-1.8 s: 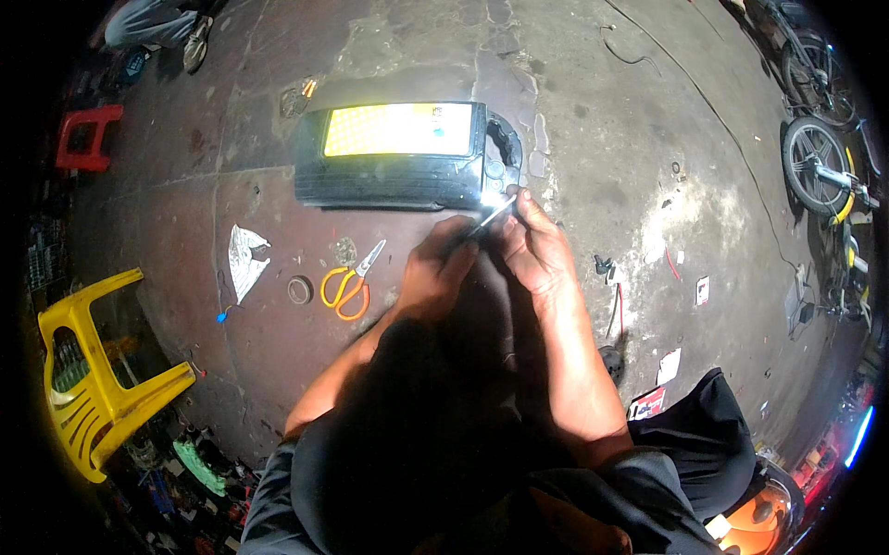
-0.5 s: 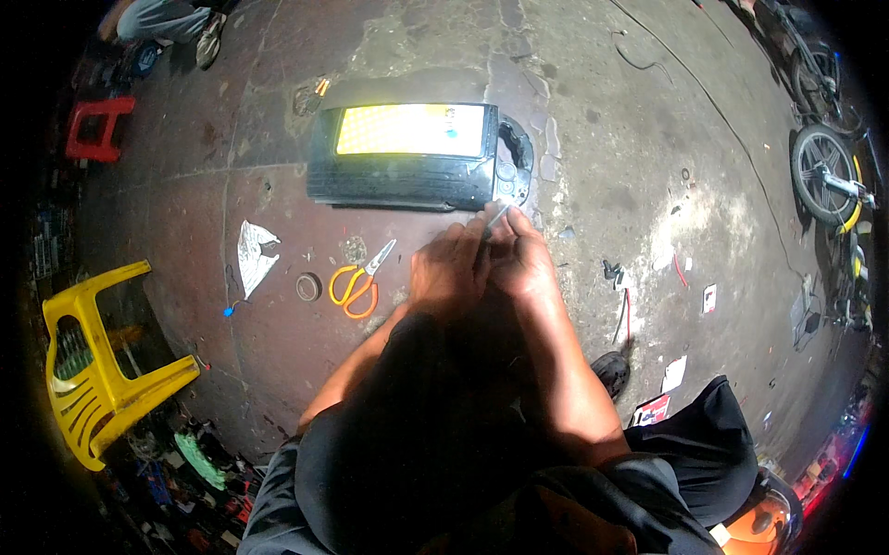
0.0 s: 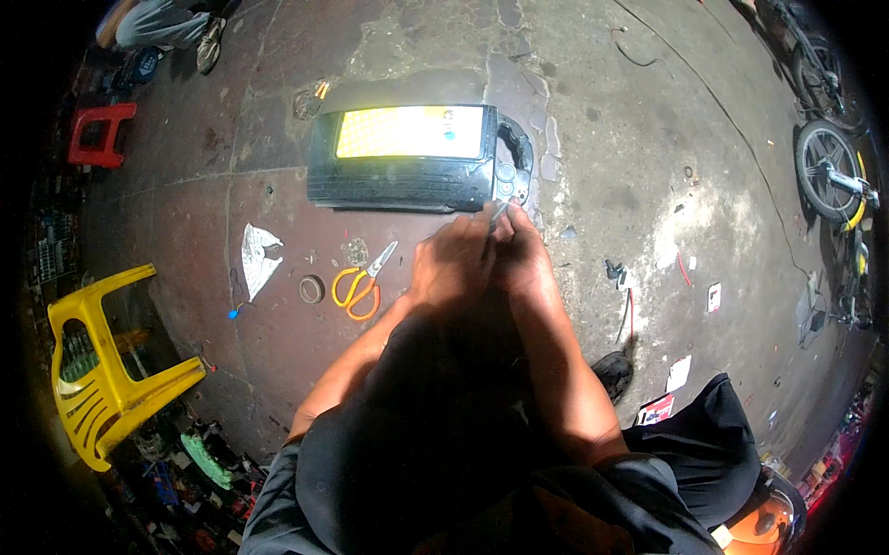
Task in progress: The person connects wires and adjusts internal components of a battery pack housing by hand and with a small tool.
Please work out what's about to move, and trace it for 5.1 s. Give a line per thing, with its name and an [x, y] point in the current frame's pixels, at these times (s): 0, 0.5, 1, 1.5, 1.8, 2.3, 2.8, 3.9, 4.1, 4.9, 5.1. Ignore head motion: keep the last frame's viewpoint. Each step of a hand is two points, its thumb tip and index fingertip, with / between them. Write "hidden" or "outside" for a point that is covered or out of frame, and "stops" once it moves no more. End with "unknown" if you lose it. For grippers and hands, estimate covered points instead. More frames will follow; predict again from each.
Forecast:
left hand: [492, 240]/[487, 216] [506, 203]/[497, 199] [532, 224]/[534, 210] [537, 209]/[536, 194] [534, 208]/[531, 195] [513, 190]/[504, 175] [496, 189]/[481, 174] [491, 198]/[480, 198] [481, 217]/[471, 211] [490, 222]/[479, 219] [490, 226]/[479, 219]
right hand: [519, 202]/[482, 198] [520, 206]/[488, 194] [521, 213]/[528, 211] [519, 197]/[527, 199] [522, 203]/[529, 205] [512, 202]/[522, 186] [503, 201]/[518, 191] [481, 206]/[501, 201] [483, 208]/[501, 197] [489, 210]/[476, 199] [488, 199]/[471, 185]

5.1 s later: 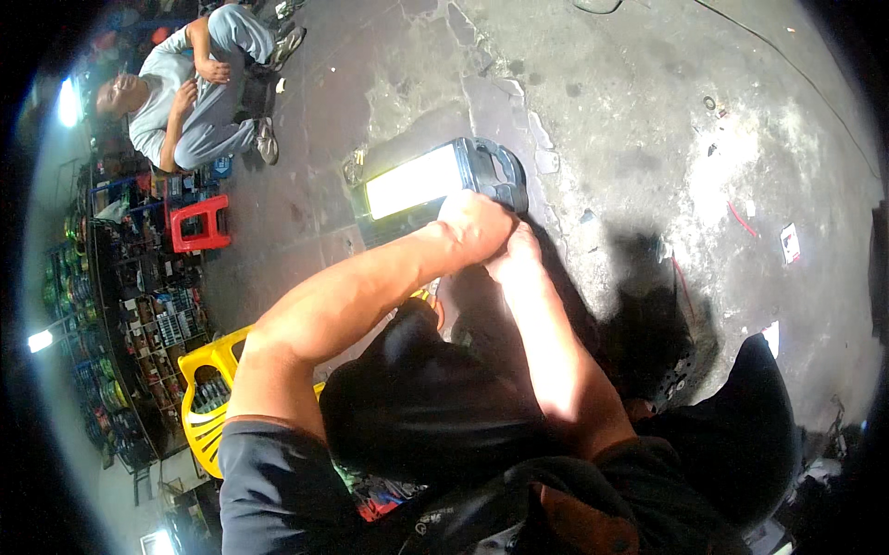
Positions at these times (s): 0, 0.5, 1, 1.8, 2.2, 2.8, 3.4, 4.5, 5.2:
left hand: [493, 235]/[487, 231] [486, 234]/[480, 226] [487, 234]/[485, 225] [495, 228]/[488, 228] [492, 215]/[487, 222] [487, 225]/[482, 224] [497, 219]/[488, 220] [483, 279]/[482, 276] [491, 274]/[486, 267]
right hand: [507, 207]/[490, 200] [503, 209]/[488, 201] [499, 204]/[483, 198] [506, 215]/[487, 205] [505, 213]/[485, 202] [508, 212]/[489, 200] [513, 212]/[496, 202] [514, 177]/[520, 165] [543, 236]/[549, 223]

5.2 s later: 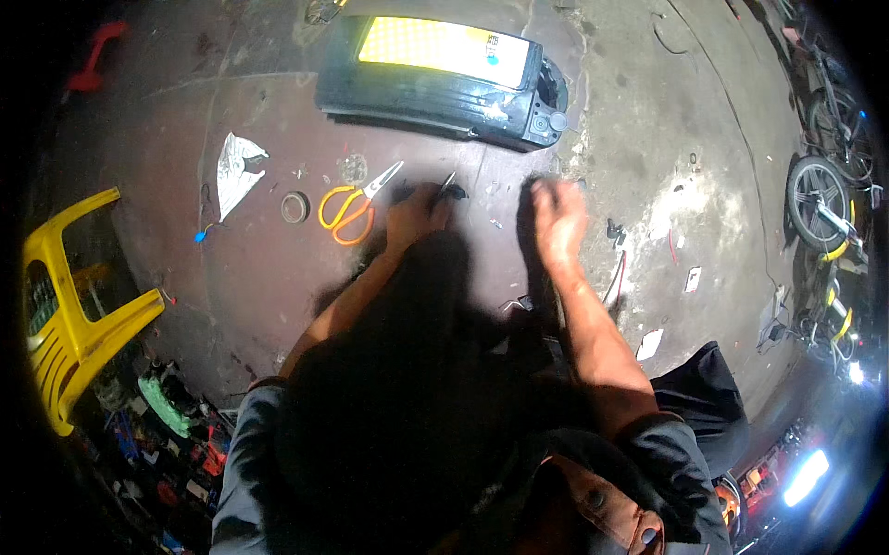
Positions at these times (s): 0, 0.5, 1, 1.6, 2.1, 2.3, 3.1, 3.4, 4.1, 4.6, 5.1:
small screwdriver with dark handle: [443, 190] [445, 195] [450, 181] [495, 168] [495, 169] [509, 165] [506, 155] [506, 155] [497, 164] [515, 126] hidden
left hand: [446, 197]/[437, 187] [450, 201]/[441, 188] [455, 203]/[449, 180] [481, 187]/[481, 162] [485, 186]/[488, 166] [492, 194]/[496, 176] [508, 166]/[505, 146] [506, 166]/[505, 150] [486, 172]/[493, 154] [509, 129]/[515, 117] [519, 108]/[523, 101]
right hand: [540, 184]/[546, 173] [501, 185]/[498, 177] [509, 160]/[502, 157] [541, 144]/[526, 145] [532, 145]/[522, 148] [530, 148]/[521, 148] [550, 134]/[533, 126] [550, 137]/[536, 129] [532, 148]/[524, 149] [537, 134]/[537, 123] [532, 119]/[533, 107]

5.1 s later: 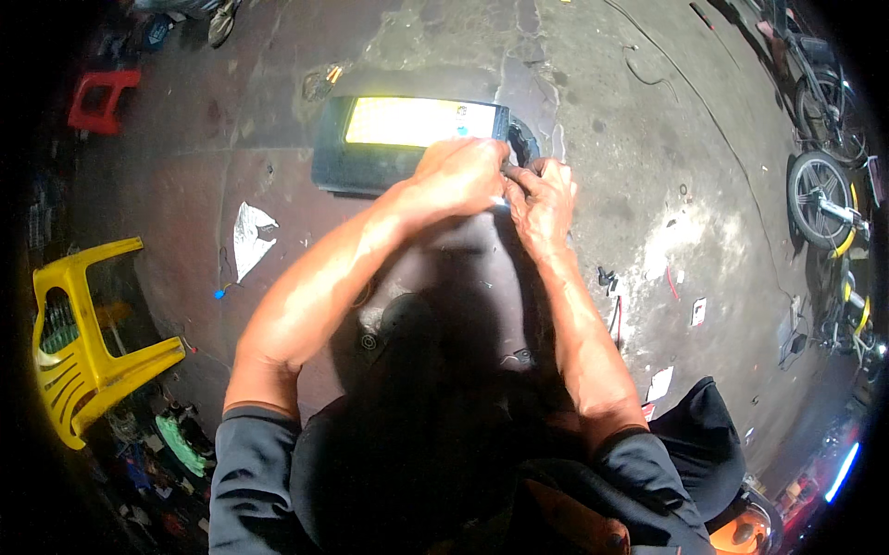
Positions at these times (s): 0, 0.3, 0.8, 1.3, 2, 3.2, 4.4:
small screwdriver with dark handle: hidden hidden hidden [493, 171] [459, 175] [458, 190] [463, 195]
left hand: [491, 174]/[496, 166] [494, 173]/[497, 161] [499, 173]/[502, 165] [481, 168]/[489, 157] [456, 183]/[458, 169] [452, 198]/[456, 183] [459, 202]/[468, 190]

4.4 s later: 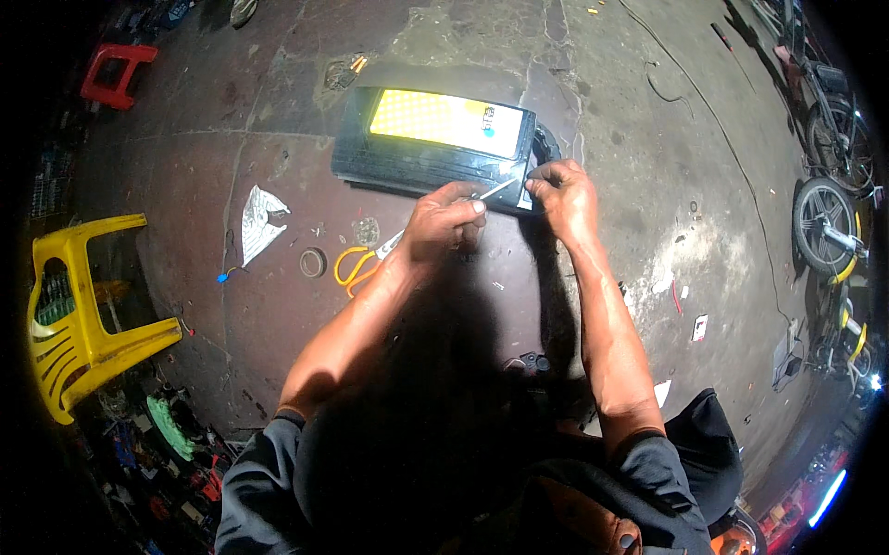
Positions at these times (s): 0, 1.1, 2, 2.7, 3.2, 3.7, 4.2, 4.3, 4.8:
small screwdriver with dark handle: [485, 196] [513, 181] [506, 177] [511, 179] [512, 178] [517, 175] hidden hidden hidden
left hand: [481, 202]/[489, 191] [508, 180]/[504, 159] [502, 178]/[497, 159] [509, 177]/[501, 160] [509, 176]/[504, 158] [517, 178]/[523, 160] [528, 177]/[539, 163] [524, 178]/[537, 166] [534, 181]/[546, 176]

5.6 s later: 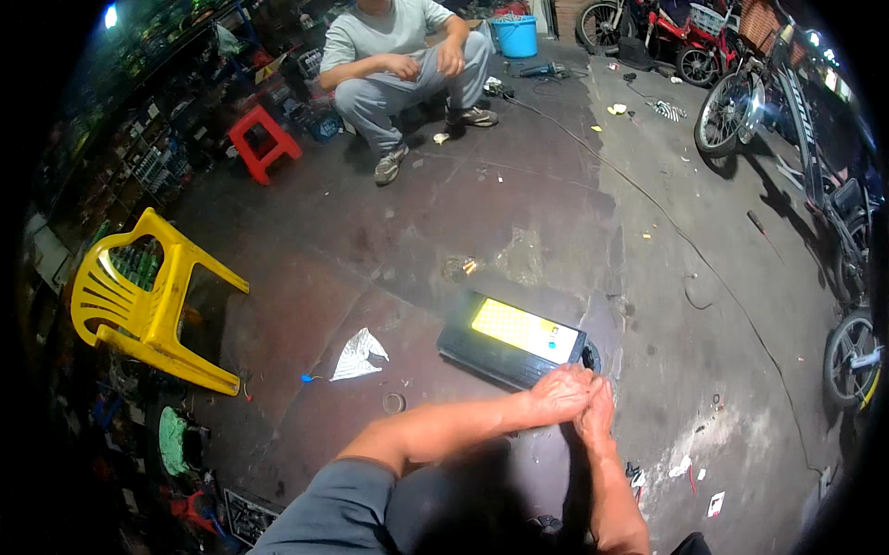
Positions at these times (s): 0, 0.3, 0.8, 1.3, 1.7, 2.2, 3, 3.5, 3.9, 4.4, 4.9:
left hand: [590, 384]/[586, 376] [576, 365]/[578, 356] [573, 371]/[571, 361] [562, 368]/[563, 360] [554, 375]/[545, 376] [552, 395]/[548, 391] [556, 390]/[555, 383] [544, 382]/[531, 372] [532, 367]/[527, 364] [533, 372]/[530, 363] [548, 382]/[545, 378]
right hand: [576, 386]/[583, 377] [559, 393]/[583, 364] [560, 395]/[590, 364] [566, 380]/[585, 375] [562, 380]/[584, 378] [560, 391]/[587, 377] [557, 387]/[570, 371] [545, 390]/[555, 369] [548, 386]/[561, 372] [544, 387]/[560, 375] [555, 391]/[570, 381]

